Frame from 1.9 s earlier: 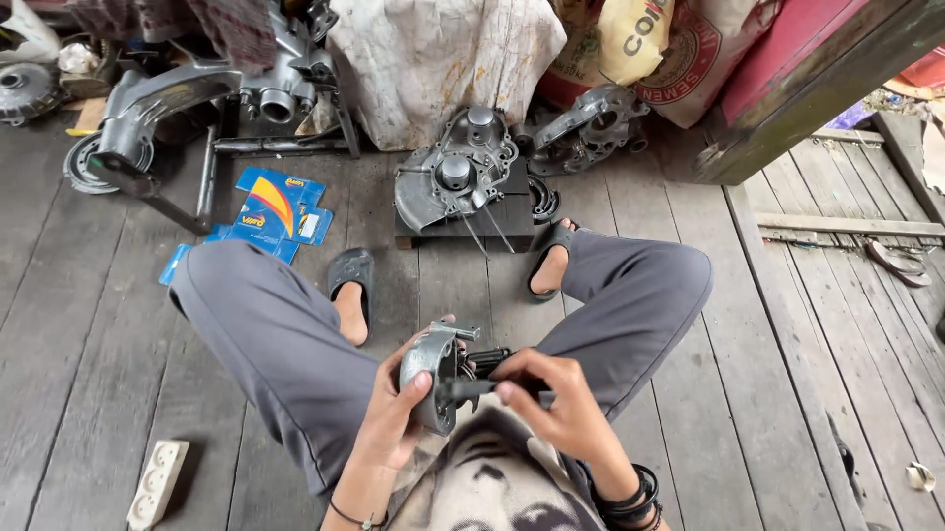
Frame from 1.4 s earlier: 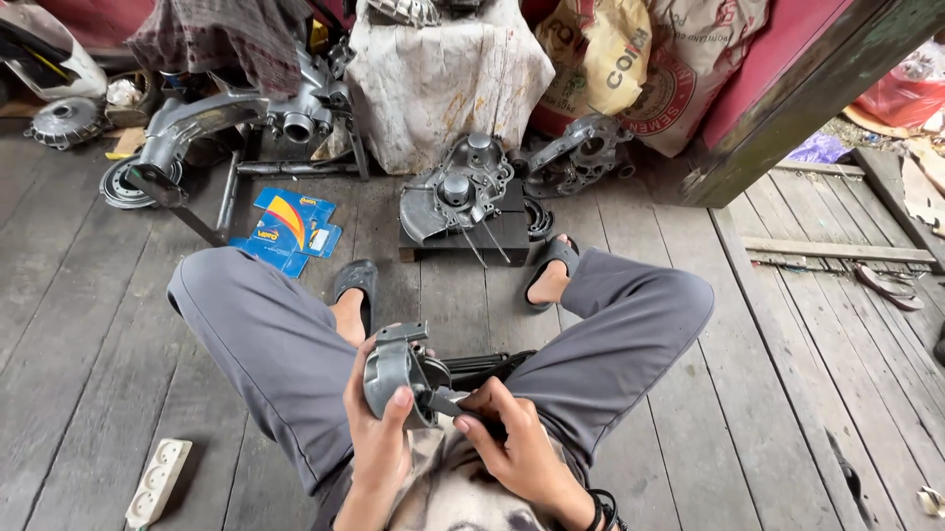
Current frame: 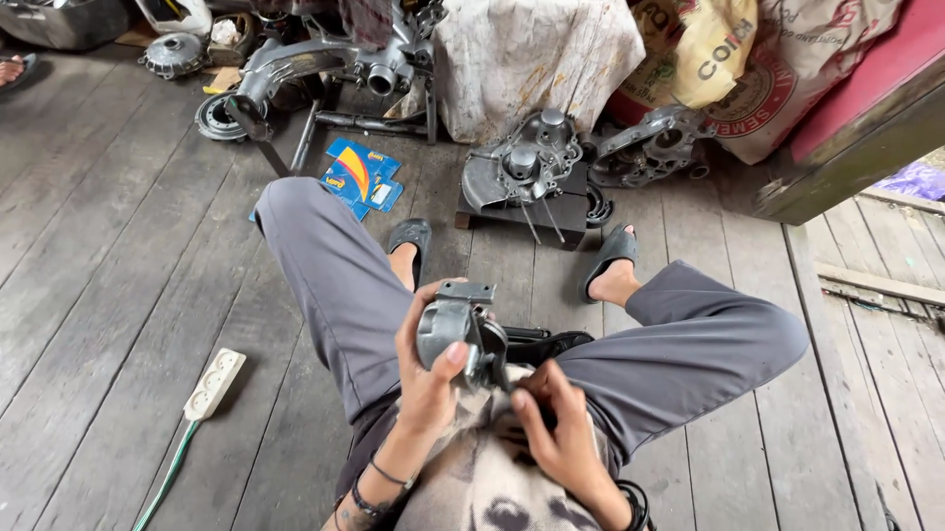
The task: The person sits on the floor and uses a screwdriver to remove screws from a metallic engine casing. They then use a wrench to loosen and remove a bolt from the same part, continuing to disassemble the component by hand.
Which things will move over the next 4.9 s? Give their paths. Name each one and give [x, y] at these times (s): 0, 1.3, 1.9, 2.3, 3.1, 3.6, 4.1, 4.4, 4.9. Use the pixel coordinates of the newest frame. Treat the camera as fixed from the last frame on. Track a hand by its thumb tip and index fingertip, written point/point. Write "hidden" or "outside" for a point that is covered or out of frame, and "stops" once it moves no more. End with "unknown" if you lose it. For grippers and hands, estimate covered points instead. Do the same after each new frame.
black-handled brush tool: [529, 397] [513, 382] [511, 377] [505, 381] [508, 381] [497, 386] [507, 373] [504, 371] [497, 377]
left hand: [467, 347]/[457, 285] [465, 347]/[462, 286] [459, 339]/[448, 279] [455, 339]/[443, 279] [471, 340]/[461, 281] [469, 345]/[460, 282] [491, 359]/[486, 294] [488, 355]/[482, 294] [475, 344]/[468, 285]
right hand: [515, 398]/[519, 395] [509, 384]/[520, 387] [507, 385]/[520, 392] [506, 379]/[518, 387] [510, 385]/[517, 391] [502, 389]/[510, 392] [512, 380]/[520, 383] [508, 381]/[516, 384] [502, 386]/[510, 388]

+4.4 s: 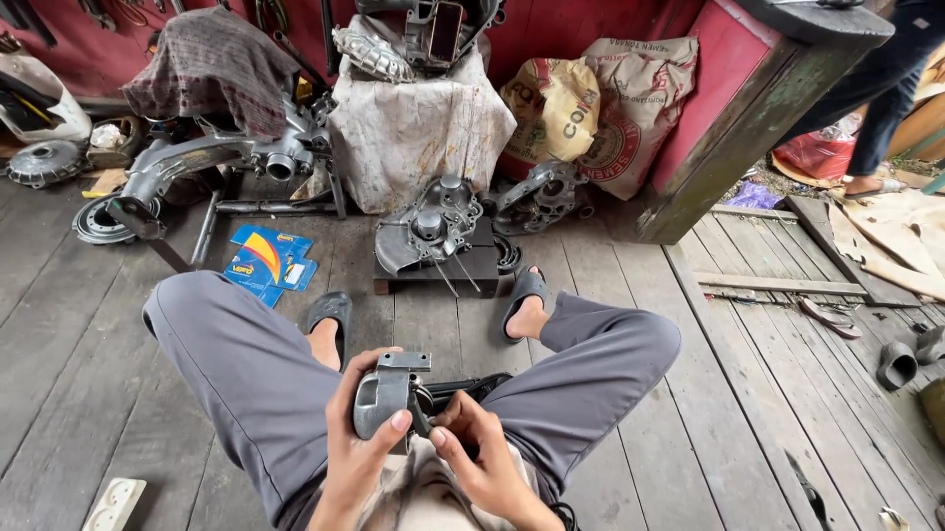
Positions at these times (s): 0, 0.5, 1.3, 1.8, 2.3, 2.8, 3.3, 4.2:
small grey metal gear selector casing: [390, 398] [376, 390] [346, 392] [351, 395] [387, 394] [383, 394] [375, 396] [410, 388]
black-handled brush tool: [430, 429] [423, 436] [424, 431] [431, 438] [451, 410] [459, 417] [464, 419] [485, 413]
left hand: [406, 414]/[395, 357] [392, 406]/[380, 350] [355, 409]/[340, 344] [358, 410]/[350, 347] [408, 410]/[381, 348] [406, 406]/[382, 347] [403, 411]/[374, 350] [428, 419]/[398, 346]
right hand: [434, 438]/[443, 440] [429, 444]/[437, 445] [427, 436]/[440, 438] [428, 439]/[438, 439] [438, 408]/[449, 407] [446, 414]/[458, 414] [453, 414]/[465, 417] [473, 410]/[487, 415]

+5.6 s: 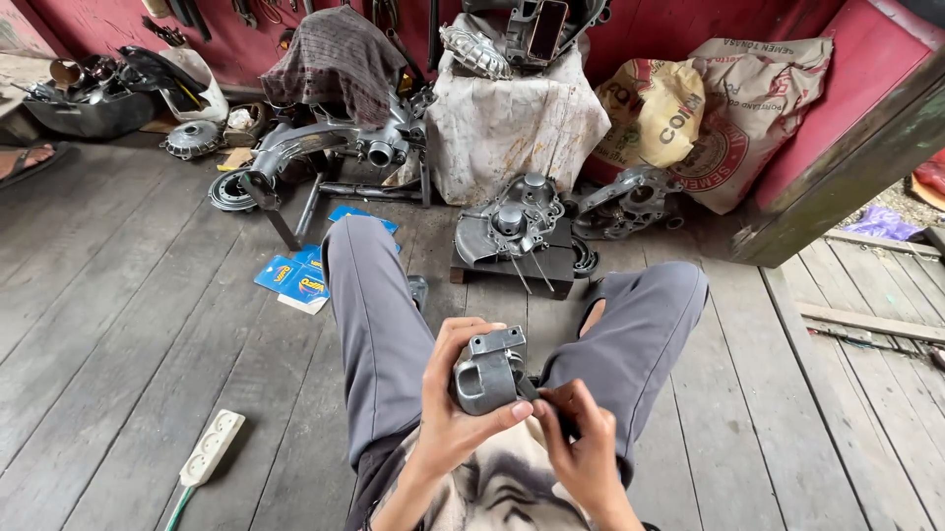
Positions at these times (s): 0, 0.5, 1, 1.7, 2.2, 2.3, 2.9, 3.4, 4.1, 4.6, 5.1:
small grey metal gear selector casing: [490, 373] [505, 389] [500, 386] [506, 398] [508, 395] [512, 396] [511, 394] [497, 391] [489, 380] [487, 379] [494, 386]
black-handled brush tool: [549, 407] [574, 387] [583, 383] [589, 389] [581, 399] [588, 396] [577, 402] [558, 401] [557, 394] [563, 423] [556, 401]
left hand: [532, 407]/[502, 334] [489, 369]/[514, 331] [486, 368]/[513, 335] [496, 389]/[525, 353] [499, 386]/[528, 352] [502, 386]/[531, 352] [492, 370]/[527, 348] [475, 337]/[524, 333] [470, 342]/[503, 325] [478, 359]/[493, 328] [476, 342]/[516, 333]
right hand: [540, 405]/[548, 404] [560, 392]/[571, 383] [556, 388]/[585, 379] [554, 399]/[572, 391] [552, 406]/[576, 401] [558, 401]/[581, 397] [552, 405]/[574, 400] [541, 388]/[552, 394] [538, 399]/[539, 395] [539, 424]/[551, 422] [531, 409]/[536, 399]

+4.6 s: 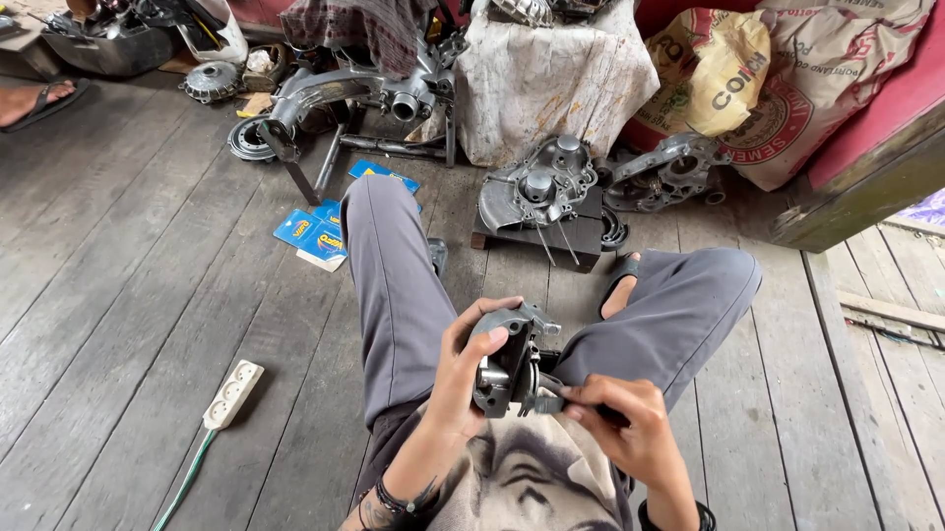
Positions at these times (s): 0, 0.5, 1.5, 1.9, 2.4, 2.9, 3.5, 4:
black-handled brush tool: [588, 409] [581, 385] [573, 394] [569, 407] [572, 386] [567, 409] [561, 411] [569, 396]
left hand: [501, 338]/[518, 305] [499, 318]/[541, 310] [486, 325]/[515, 307] [494, 322]/[504, 315] stops
right hand: [562, 407]/[574, 407] [555, 392]/[560, 382] [553, 393]/[578, 406] [545, 399]/[572, 413] [549, 391]/[566, 402] [542, 405]/[565, 415] [542, 409]/[561, 416] [545, 399]/[561, 409]

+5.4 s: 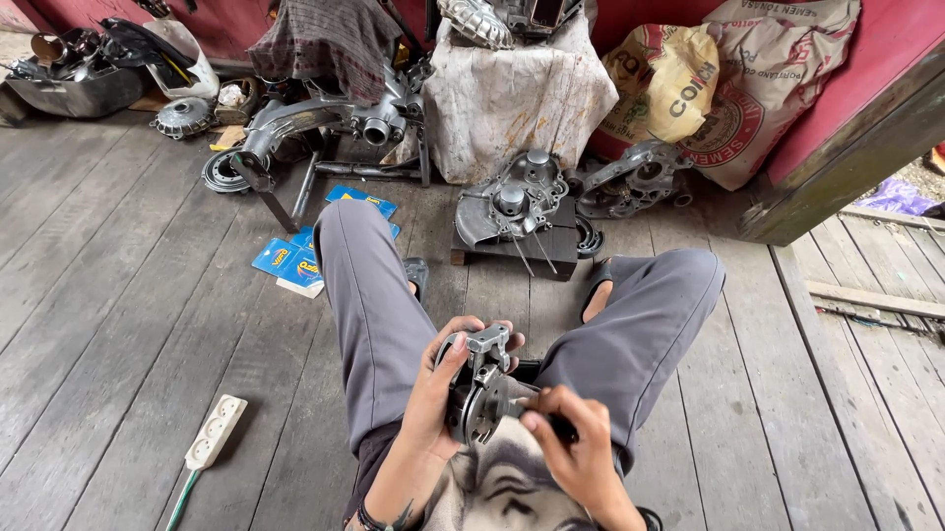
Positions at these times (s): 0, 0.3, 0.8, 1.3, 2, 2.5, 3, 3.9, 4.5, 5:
small grey metal gear selector casing: [478, 383] [480, 381] [479, 378] [476, 378] [458, 375] [470, 358] [476, 372] [503, 366] [516, 377] [512, 377]
black-handled brush tool: [543, 417] [547, 413] [541, 422] [544, 401] [529, 418] [548, 395] [527, 422] [577, 424] [590, 433] [584, 420]
left hand: [467, 339]/[478, 331] [469, 338]/[482, 328] [464, 331]/[497, 315] [463, 336]/[493, 322] [434, 331]/[474, 322] [457, 323]/[500, 325] [453, 328]/[501, 327] [515, 371]/[501, 316] [541, 398]/[525, 319] [524, 398]/[524, 318]
right hand: [522, 413]/[541, 424] [522, 410]/[540, 419] [520, 415]/[533, 421] [522, 408]/[541, 419] [516, 419]/[523, 415] [528, 401]/[536, 402] [515, 429]/[526, 419] [558, 425]/[563, 421] [569, 437]/[591, 436] [567, 420]/[589, 426]

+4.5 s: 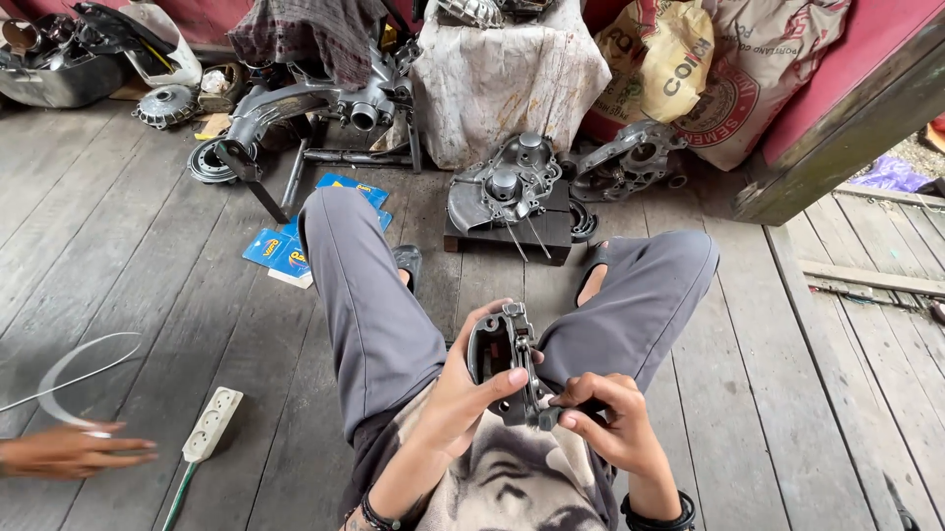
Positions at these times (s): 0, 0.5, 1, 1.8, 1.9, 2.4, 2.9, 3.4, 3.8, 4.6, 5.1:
small grey metal gear selector casing: [502, 361] [497, 362] [482, 352] [477, 391] [475, 395] [475, 402] [476, 402] [465, 390] [466, 392] [466, 365] [454, 360]
black-handled brush tool: [579, 414] [573, 401] [563, 391] [556, 404] [560, 420] [561, 426] [557, 419] [546, 411] [549, 420] [539, 388] [527, 377]
left hand: [526, 381]/[510, 303] [509, 382]/[508, 301] [504, 393]/[490, 301] [506, 418]/[491, 369] [504, 421]/[490, 376] [502, 425]/[489, 388] [505, 425]/[493, 392] [491, 408]/[474, 375] [494, 409]/[480, 370] [463, 366]/[462, 321] [454, 364]/[447, 316]
right hand: [558, 419]/[579, 418] [556, 402]/[578, 408] [547, 390]/[560, 399] [541, 407]/[552, 418] [541, 411]/[552, 420] [538, 414]/[551, 423] [539, 410]/[551, 418] [534, 413]/[545, 421] [539, 416]/[547, 423] [527, 393]/[532, 388] [525, 385]/[534, 391]

